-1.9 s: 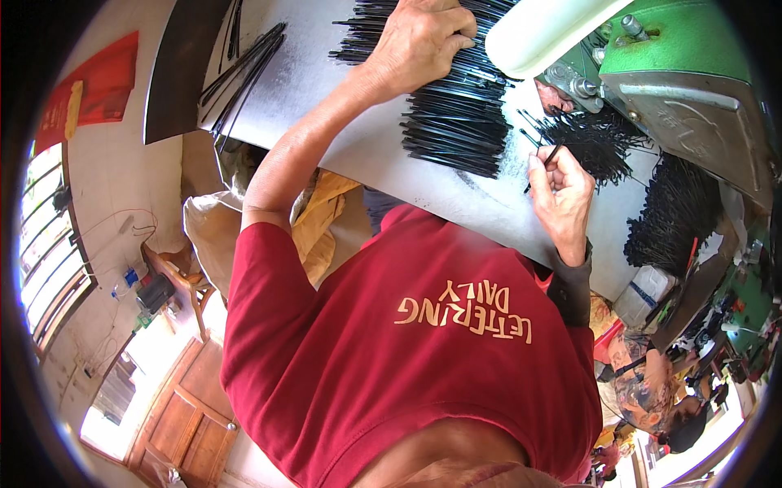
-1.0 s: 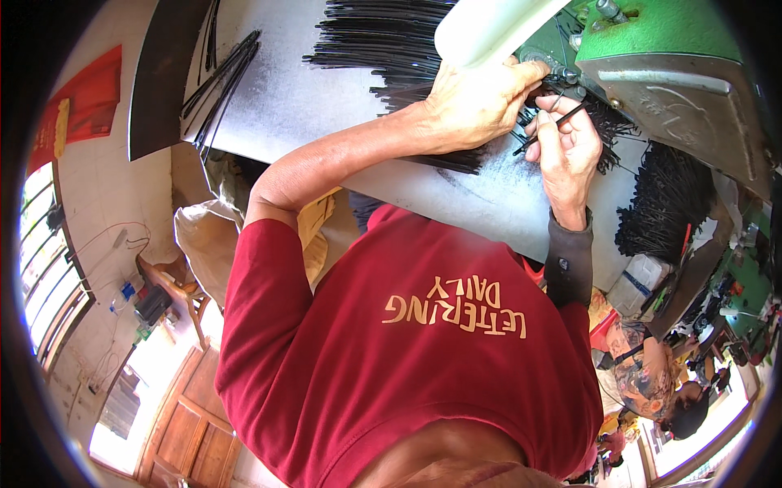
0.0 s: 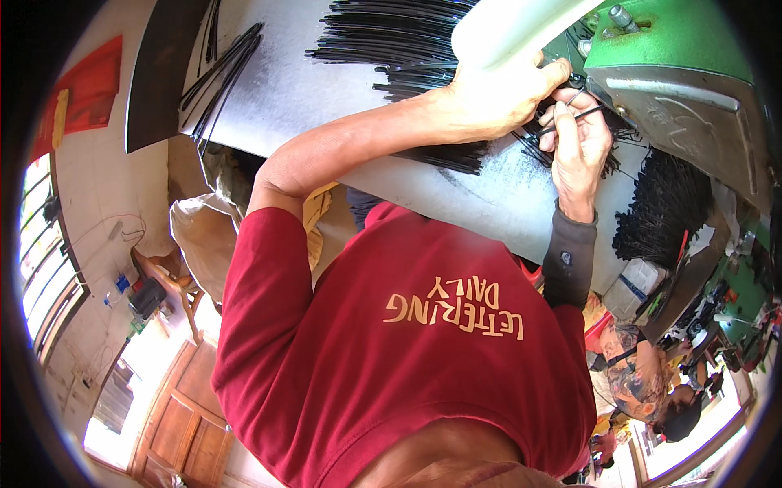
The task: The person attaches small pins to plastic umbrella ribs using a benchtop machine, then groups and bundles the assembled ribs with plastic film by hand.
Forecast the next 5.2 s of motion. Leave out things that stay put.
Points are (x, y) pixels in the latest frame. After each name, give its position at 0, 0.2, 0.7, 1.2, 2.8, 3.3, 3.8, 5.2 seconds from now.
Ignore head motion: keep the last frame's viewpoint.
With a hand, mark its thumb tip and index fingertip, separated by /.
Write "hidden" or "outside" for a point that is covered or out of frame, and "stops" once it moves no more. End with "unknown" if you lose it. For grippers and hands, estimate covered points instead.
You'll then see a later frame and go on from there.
black umbrella rib: (566, 121) (563, 118) (568, 126) (535, 112) (582, 94) (600, 105) (602, 109) hidden
handful of black umbrella ribs: hidden hidden hidden (518, 91) (543, 55) (557, 67) (557, 64) (542, 201)
left hand: (537, 93)/(559, 73) (533, 91)/(557, 73) (526, 90)/(553, 71) (506, 100)/(497, 120) (533, 43)/(541, 50) (531, 50)/(539, 52) (544, 44)/(544, 47) (528, 142)/(527, 150)
right hand: (559, 105)/(557, 93) (557, 104)/(554, 94) (563, 109)/(555, 101) (582, 110)/(554, 106) (630, 128)/(611, 109) (634, 133)/(610, 111) (633, 139)/(611, 116) (667, 188)/(670, 182)

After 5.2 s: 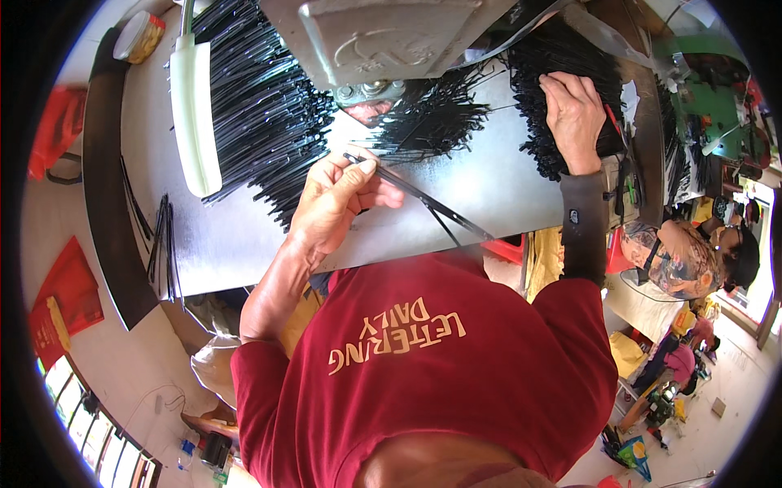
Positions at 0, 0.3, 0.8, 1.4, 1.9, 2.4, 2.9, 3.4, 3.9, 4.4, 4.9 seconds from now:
handful of black umbrella ribs: (418, 195) (398, 203) (374, 197) (362, 166) (361, 179) (361, 174) (372, 174) (382, 165) (379, 173) (160, 242) (139, 197)
loose bunch of black ribs: (161, 244) (161, 244) (161, 244) (161, 244) (161, 244) (161, 244) (161, 244) (161, 244) (161, 244) (161, 244) (141, 219)
thin black rod: hidden hidden hidden (444, 188) (434, 189) (439, 179) (401, 204) (409, 196) (404, 205) (377, 154) (374, 158)
left hand: (369, 161)/(377, 166) (359, 152)/(369, 158) (332, 138)/(349, 136) (379, 112)/(379, 109) (369, 115)/(367, 92) (374, 105)/(376, 85) (388, 103)/(381, 85) (391, 92)/(382, 77) (379, 99)/(363, 72) (173, 209)/(166, 209) (138, 161)/(133, 153)
right hand: (547, 87)/(545, 79) (542, 88)/(544, 83) (415, 132)/(409, 122) (400, 94)/(395, 105) (388, 97)/(383, 108) (403, 83)/(394, 98) (390, 137)/(385, 164) (398, 120)/(388, 151) (396, 116)/(385, 144) (393, 127)/(387, 151) (392, 135)/(385, 154)

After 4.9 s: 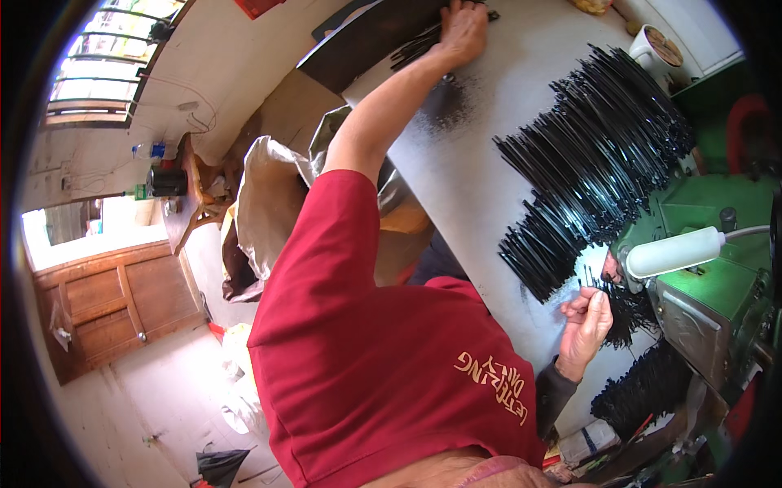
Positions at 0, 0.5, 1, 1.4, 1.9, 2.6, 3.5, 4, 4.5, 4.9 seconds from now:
clear plastic bag of pins: hidden (697, 389) (697, 389) (697, 389) (697, 389) (689, 421) (675, 406) (682, 399) (689, 397) (698, 401)
loose bunch of black ribs: (423, 44) (424, 33) (489, 130) stops
left hand: (479, 25)/(482, 14) (443, 33)/(437, 13) (567, 327)/(576, 333) (642, 359)/(647, 347) (684, 374)/(687, 364) (695, 368)/(685, 360) (668, 396)/(674, 376) (683, 377)/(666, 352) (679, 364)/(682, 352) (670, 384)/(666, 369)
right hand: (602, 294)/(585, 293) (616, 337)/(613, 330) (708, 328)/(713, 323) (702, 327)/(698, 328) (688, 331)/(688, 330) (696, 386)/(706, 384) (666, 437)/(673, 429) (674, 433)/(679, 429) (703, 421)/(704, 414) (709, 426)/(715, 424)

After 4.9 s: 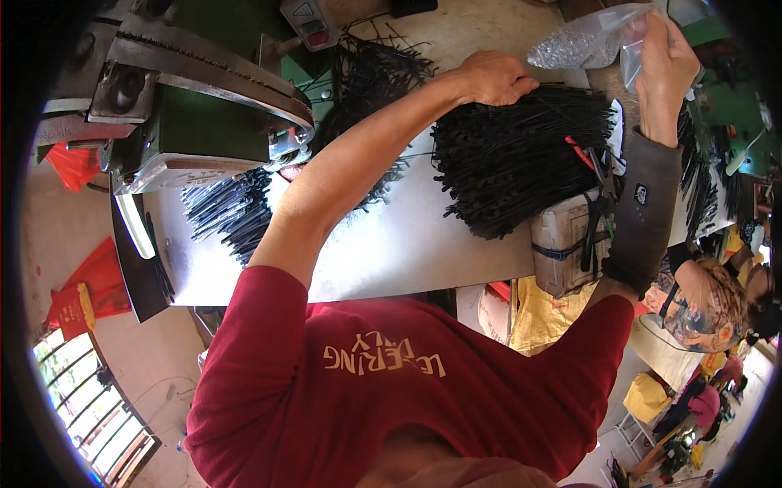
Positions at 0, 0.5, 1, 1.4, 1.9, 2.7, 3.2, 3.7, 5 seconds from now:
clear plastic bag of pins: (586, 41) (548, 76) (548, 66) stops
pile of assembled black ribs: (516, 154) (516, 154) (516, 154) (512, 152) (517, 149) (504, 141) stops
left hand: (535, 89)/(516, 91) (515, 75)/(510, 76) (432, 67)/(436, 80) (440, 91)/(432, 75) (462, 92)/(453, 76) (441, 166)/(442, 140) (403, 162)/(400, 156) (382, 218)/(378, 216) (323, 207)/(340, 211)
right hand: (631, 26)/(635, 14) (594, 95)/(589, 84) (612, 142)/(628, 116) (514, 114)/(522, 77) (519, 105)/(532, 81) (512, 149)/(515, 123) (438, 195)/(446, 169) (448, 114)/(462, 122) (357, 218)/(357, 216)

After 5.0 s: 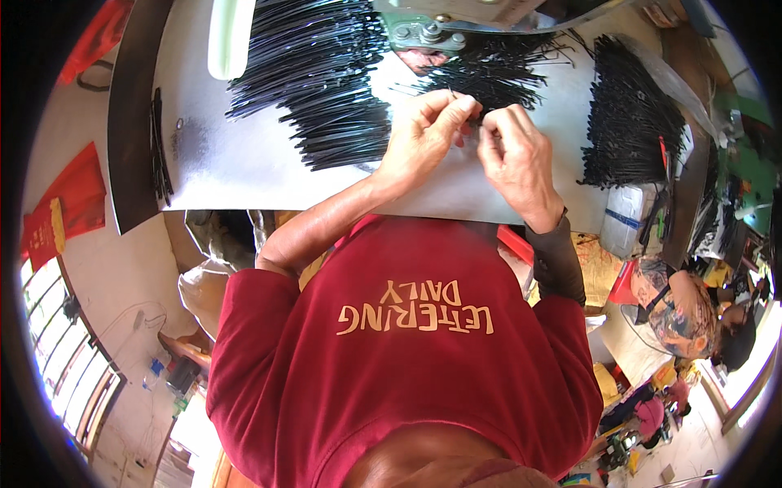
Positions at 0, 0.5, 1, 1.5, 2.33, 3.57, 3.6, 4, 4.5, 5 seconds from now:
thin black rod with bent tip: (470, 112) (449, 118) (406, 73) (429, 111) hidden (454, 151) stops
small bunch of thin black rods: hidden hidden hidden hidden hidden hidden hidden hidden (568, 20) (607, 24)
left hand: (472, 106)/(480, 116) (443, 100)/(452, 99) (377, 73)/(393, 73) (453, 151)/(472, 136) (453, 169)/(465, 157) (435, 186)/(458, 172) (435, 186)/(457, 172) (424, 191)/(449, 173) (425, 192)/(448, 177) (426, 195)/(444, 181)
right hand: (488, 131)/(495, 129) (467, 130)/(471, 125) (467, 126)/(472, 123) (511, 106)/(515, 97) (548, 63)/(560, 49) (579, 16)/(574, 4) (577, 14)/(572, 3) (556, 10)/(558, 10) outside (627, 30)/(620, 25)

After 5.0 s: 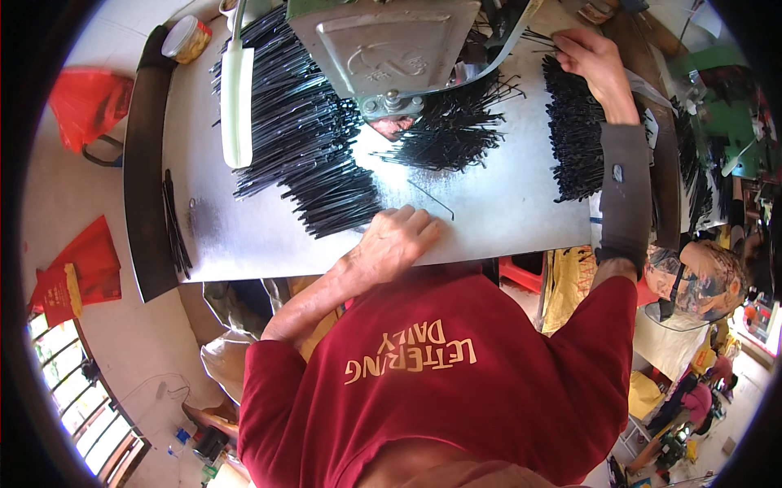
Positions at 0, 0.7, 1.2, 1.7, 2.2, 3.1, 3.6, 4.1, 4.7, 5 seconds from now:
small bunch of thin black rods: (542, 41) (443, 177) (437, 181) (430, 180) (428, 177) (433, 174) (418, 174) (411, 172) (432, 161) (426, 175)
thin black rod: hidden hidden hidden hidden hidden (379, 226) (380, 229) (377, 233) (364, 222) (361, 223)
thin black rod: hidden hidden hidden hidden hidden hidden hidden (402, 175) (367, 165) (360, 164)
left hand: (419, 244)/(433, 228) (407, 180)/(416, 180) (413, 185)/(420, 177) (414, 189)/(419, 175) (409, 187)/(413, 178) (352, 175)/(358, 180) (394, 183)/(397, 168) (392, 184)/(393, 172) (364, 174)/(364, 168) (352, 175)/(357, 171)
right hand: (560, 40)/(554, 38) (466, 165)/(457, 163) (453, 173)/(445, 169) (447, 171)/(439, 171) (446, 166)/(438, 167) (450, 162)/(442, 161) (433, 164)/(426, 163) (427, 162)/(421, 160) (443, 160)/(437, 153) (440, 167)/(435, 153)

